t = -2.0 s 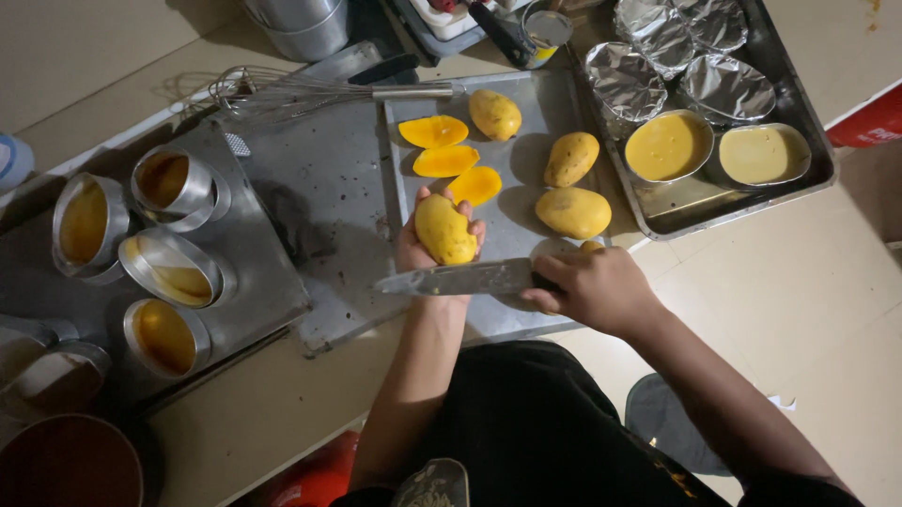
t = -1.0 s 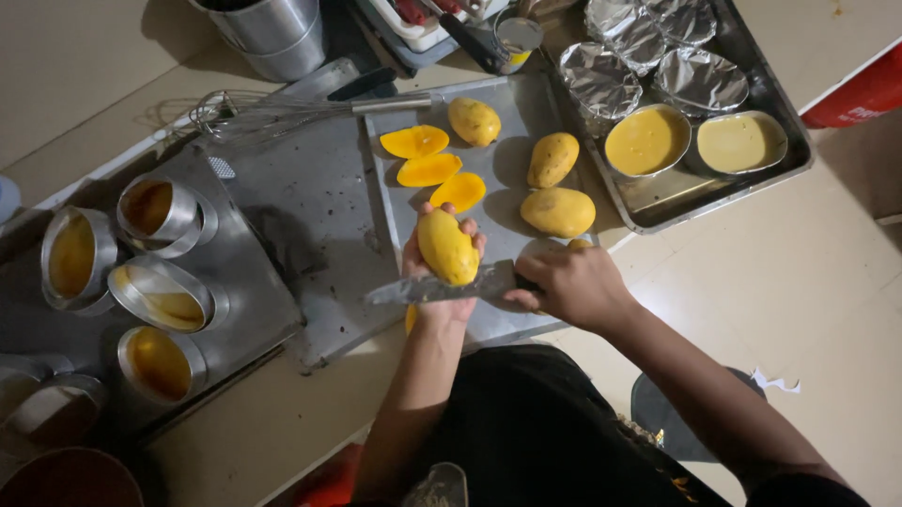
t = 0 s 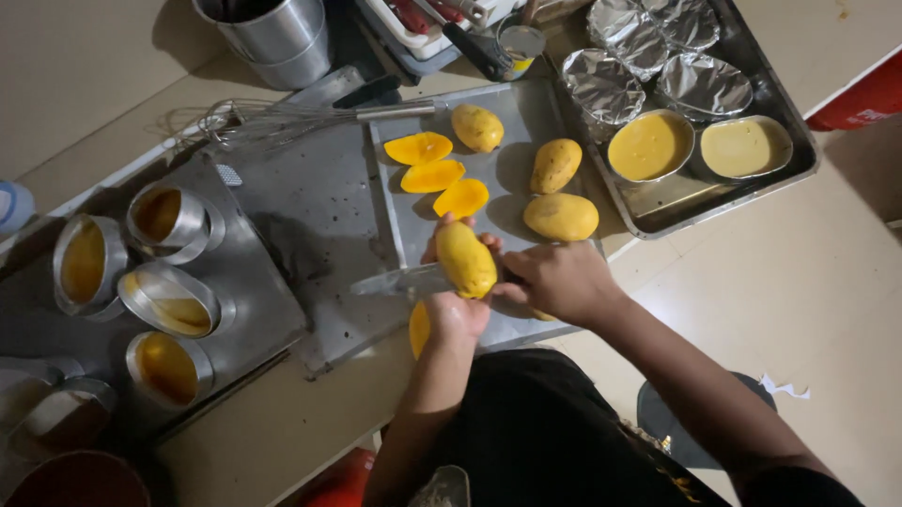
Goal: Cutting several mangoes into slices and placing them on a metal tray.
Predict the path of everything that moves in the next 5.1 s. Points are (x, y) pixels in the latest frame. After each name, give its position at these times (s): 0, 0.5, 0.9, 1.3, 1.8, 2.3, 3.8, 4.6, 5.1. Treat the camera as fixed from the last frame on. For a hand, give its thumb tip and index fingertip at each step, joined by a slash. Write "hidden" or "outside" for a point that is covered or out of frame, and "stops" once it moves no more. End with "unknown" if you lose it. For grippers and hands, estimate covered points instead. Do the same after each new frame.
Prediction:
large kitchen knife with black handle: (458, 276) (460, 263) (459, 254) (467, 252) (459, 239) (467, 220) (487, 234) (496, 209) (525, 213)
yellow mango with one side cut off: (465, 259) (457, 260) (463, 266) (458, 265) (454, 260) (452, 269) (370, 250) (408, 288) (433, 294)
mango cheek slice: hidden hidden hidden hidden hidden (463, 226) (440, 210) stops
left hand: (431, 232)/(447, 216) (428, 241)/(441, 218) (431, 242)/(447, 216) (430, 244)/(455, 216) (425, 247)/(448, 217) (419, 239)/(457, 226) (337, 228)/(361, 212) (435, 301)/(419, 263) (444, 293)/(426, 277)
right hand: (496, 295)/(519, 274) (503, 261)/(514, 261) (505, 254)/(516, 257) (499, 250)/(511, 256) (482, 242)/(498, 255) (479, 244)/(510, 233) (461, 267)/(470, 279) (487, 251)/(494, 259) (512, 256)/(511, 263)

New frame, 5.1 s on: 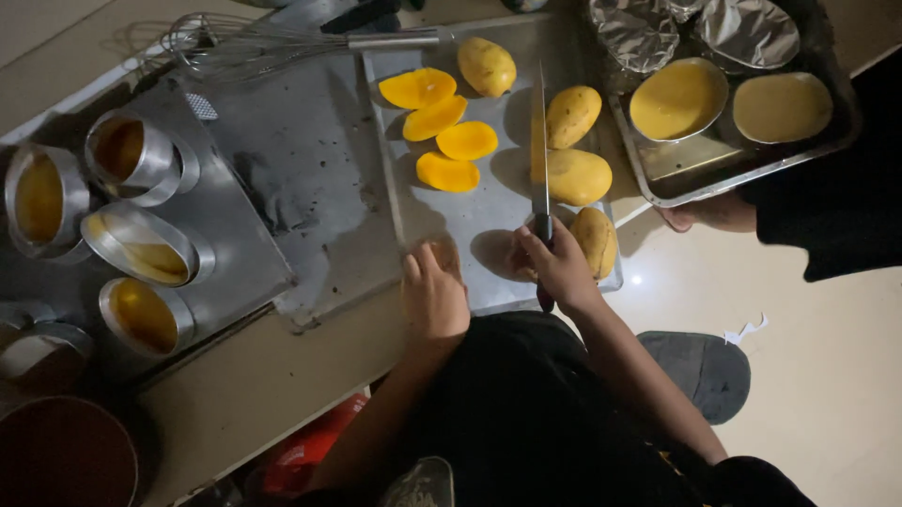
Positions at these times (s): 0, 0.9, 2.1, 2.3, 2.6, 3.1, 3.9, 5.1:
large kitchen knife with black handle: (541, 183) (720, 219) (618, 165) (534, 259) (521, 284) (515, 278) (518, 279) (567, 205)
yellow mango with one side cut off: (437, 268) (443, 290) stops
whole yellow mango: (519, 256) (545, 276) (481, 228) (482, 206) (495, 210) (495, 213) (498, 216) (464, 220)
left hand: (448, 265)/(429, 246) (529, 281)/(538, 263) (439, 194)/(480, 173) (442, 180)/(473, 158) (448, 173)/(482, 151) (450, 173)/(495, 160) (462, 176)/(500, 165) (423, 191)/(449, 176)
right hand: (524, 231)/(522, 237) (656, 262)/(653, 274) (553, 257)/(572, 215) (582, 295)/(591, 265) (562, 305)/(590, 287) (553, 303)/(581, 281) (553, 304)/(594, 287) (567, 248)/(551, 270)

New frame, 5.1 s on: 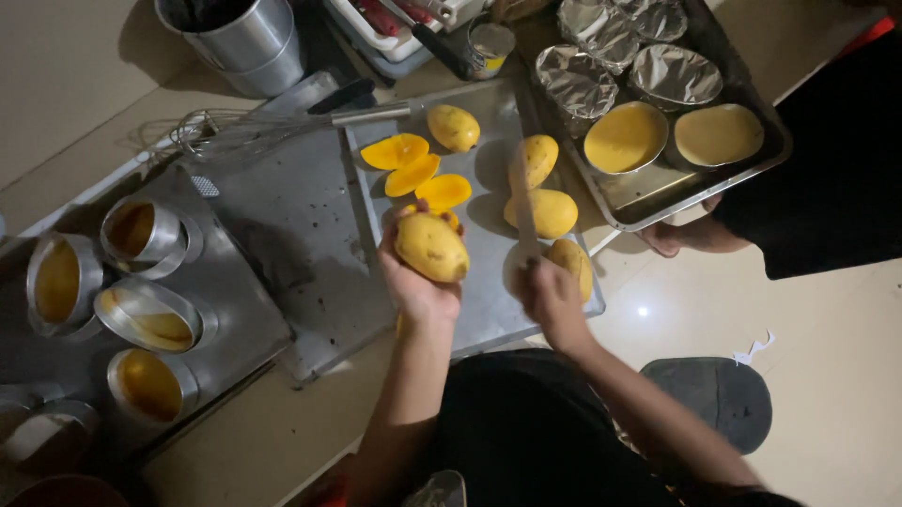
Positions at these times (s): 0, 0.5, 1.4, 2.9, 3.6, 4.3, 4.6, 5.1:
large kitchen knife with black handle: (524, 225) (536, 174) (494, 303) (483, 295) (475, 297) (472, 294) (469, 295) (463, 292)
whole yellow mango: (431, 246) (494, 275) (457, 253) (453, 259) (447, 261) (434, 261) (431, 262) (451, 264)
left hand: (394, 227)/(416, 211) (466, 237)/(473, 209) (421, 220)/(452, 197) (427, 230)/(446, 208) (417, 229)/(434, 213) (401, 235)/(419, 218) (400, 233)/(414, 221) (413, 234)/(429, 229)
right hand: (530, 263)/(521, 286) (513, 229)/(499, 232) (539, 321)/(559, 295) (517, 314)/(547, 292) (501, 314)/(531, 290) stops

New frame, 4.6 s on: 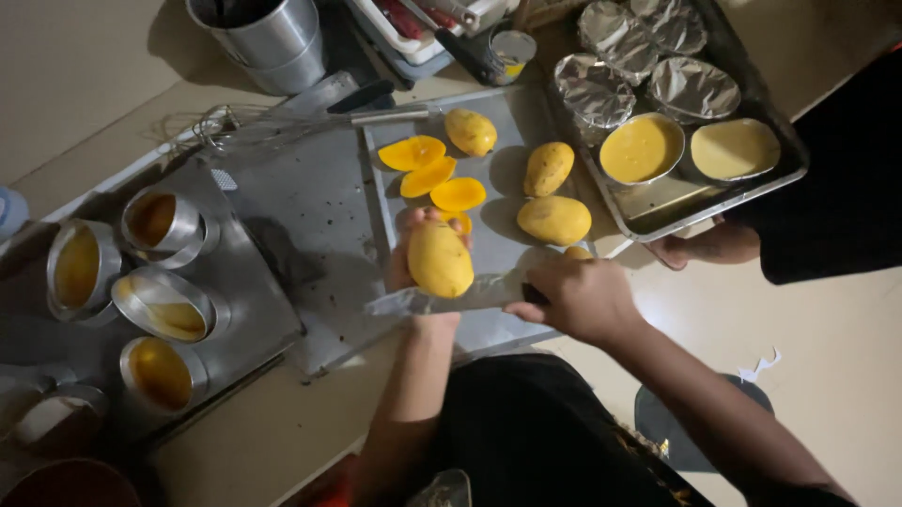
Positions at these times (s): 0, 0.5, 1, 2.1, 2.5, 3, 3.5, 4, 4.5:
large kitchen knife with black handle: (476, 293) (471, 290) (472, 271) (460, 241) (453, 241) (444, 233) (466, 244) (413, 294) (371, 303)
whole yellow mango: (440, 259) (460, 261) (456, 263) (465, 268) (456, 272) (453, 282) (442, 293) (427, 345) (393, 350)
mango cheek slice: hidden hidden hidden hidden hidden (454, 249) (458, 215) (466, 236) (466, 235)
left hand: (409, 229)/(424, 217) (423, 230)/(439, 226) (421, 244)/(434, 218) (434, 242)/(461, 204) (426, 249)/(456, 208) (425, 249)/(460, 224) (428, 258)/(456, 247) (434, 328)/(454, 291) (390, 336)/(410, 294)
right hand: (502, 314)/(531, 291) (504, 313)/(537, 287) (501, 296)/(535, 276) (502, 243)/(519, 264) (488, 251)/(499, 259) (482, 237)/(496, 256) (491, 261)/(518, 272) (471, 314)/(471, 292) (453, 252)/(462, 202)

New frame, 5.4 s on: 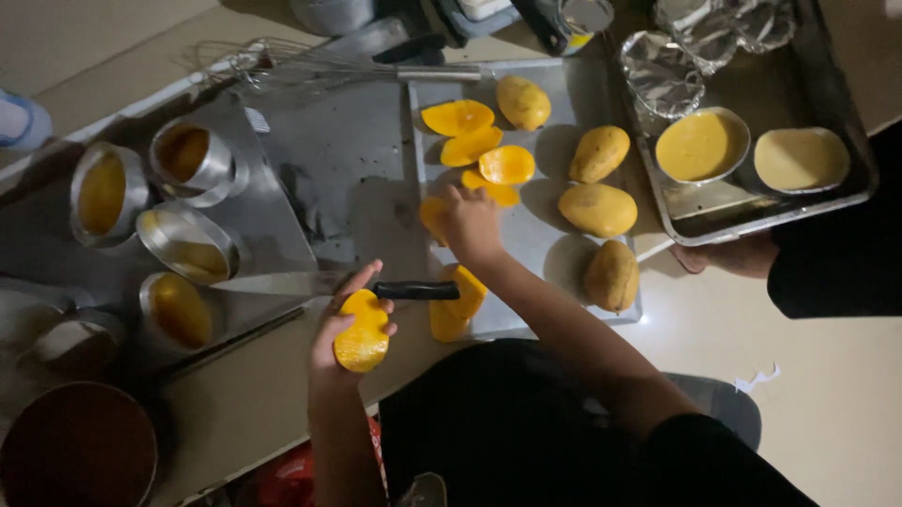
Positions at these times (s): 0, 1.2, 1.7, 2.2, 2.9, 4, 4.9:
large kitchen knife with black handle: (338, 286) (471, 241) (609, 222) (641, 208) (584, 257) (560, 276) (557, 288)
whole yellow mango: (361, 331) (481, 298) (515, 249) (568, 229) (535, 211) (543, 222) (557, 233)
mango cheek slice: (492, 189) (527, 182) stops
mango cheek slice: (437, 218) (486, 215) stops
left hand: (347, 318)/(369, 270) (475, 274)/(515, 244) (489, 215)/(524, 192) (555, 231)/(554, 185) (506, 181)/(524, 149) (511, 191)/(539, 175) (524, 192)/(552, 192)
right hand: (441, 212)/(442, 193) (501, 294)/(524, 252) (568, 294)/(589, 275) (594, 249)/(595, 269) (614, 283)/(582, 293) (580, 303)/(625, 303) (574, 313)/(616, 305)

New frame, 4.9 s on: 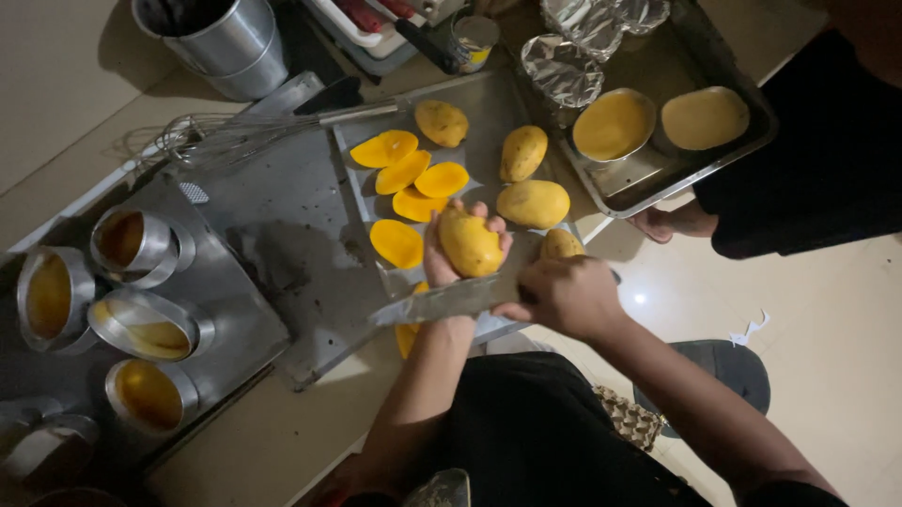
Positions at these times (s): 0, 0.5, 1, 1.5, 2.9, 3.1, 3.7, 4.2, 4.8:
large kitchen knife with black handle: (479, 294) (492, 291) (497, 293) (484, 305) (491, 282) (485, 284) (482, 286) (489, 276) (486, 278)
whole yellow mango: (469, 242) (458, 245) (454, 252) (466, 254) (452, 242) (456, 246) (466, 249) (453, 252) (464, 262)
left hand: (429, 212)/(454, 206) (428, 217)/(451, 209) (426, 219)/(453, 213) (439, 218)/(467, 214) (413, 222)/(432, 209) (416, 223)/(436, 211) (433, 219)/(457, 213) (421, 223)/(446, 215) (435, 230)/(462, 219)
right hand: (498, 314)/(539, 297) (509, 311)/(548, 288) (506, 317)/(545, 294) (504, 324)/(547, 294) (504, 300)/(544, 282) (498, 301)/(540, 283) (500, 301)/(535, 283) (513, 265)/(533, 267) (509, 264)/(522, 270)

